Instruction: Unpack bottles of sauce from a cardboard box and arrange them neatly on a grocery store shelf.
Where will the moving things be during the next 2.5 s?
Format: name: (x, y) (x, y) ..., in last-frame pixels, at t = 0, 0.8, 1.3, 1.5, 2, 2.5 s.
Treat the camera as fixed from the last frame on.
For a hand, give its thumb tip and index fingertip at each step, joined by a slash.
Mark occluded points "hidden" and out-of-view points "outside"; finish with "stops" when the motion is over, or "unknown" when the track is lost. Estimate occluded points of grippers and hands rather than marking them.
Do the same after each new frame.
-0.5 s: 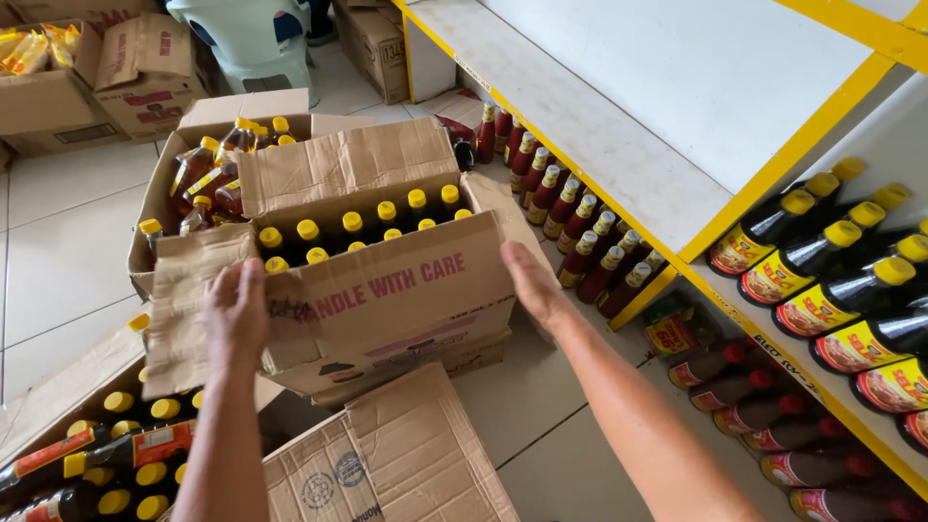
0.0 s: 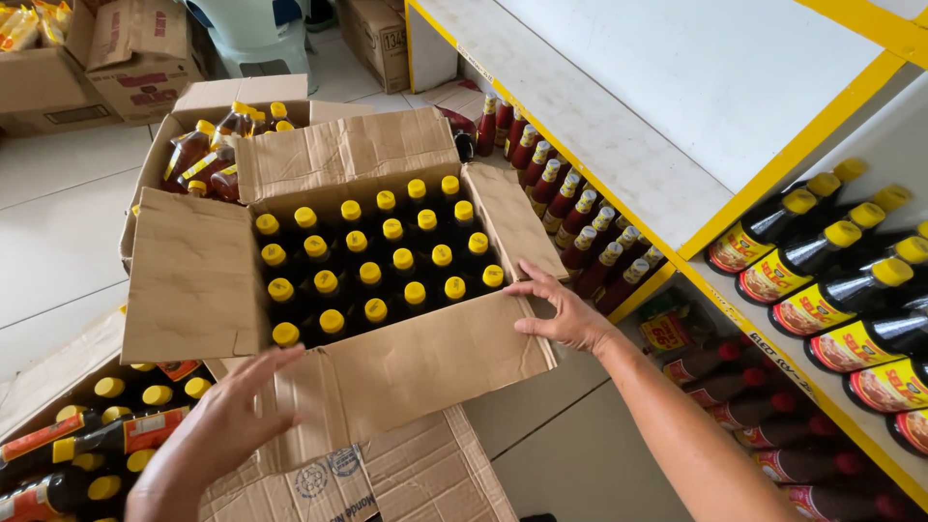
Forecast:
cardboard box of upright yellow-capped dark sauce bottles: (374, 273) (386, 270) (390, 255) (391, 258) (390, 263) (394, 273)
left hand: (302, 417)/(299, 347) (300, 368)/(243, 304) (299, 321)/(265, 293) (289, 319)/(268, 304) (279, 325)/(256, 296) (282, 326)/(268, 285)
right hand: (518, 329)/(508, 294) (514, 247)/(524, 230) (504, 233)/(513, 214) (503, 236)/(512, 215) (501, 231)/(510, 226) (516, 250)/(527, 249)

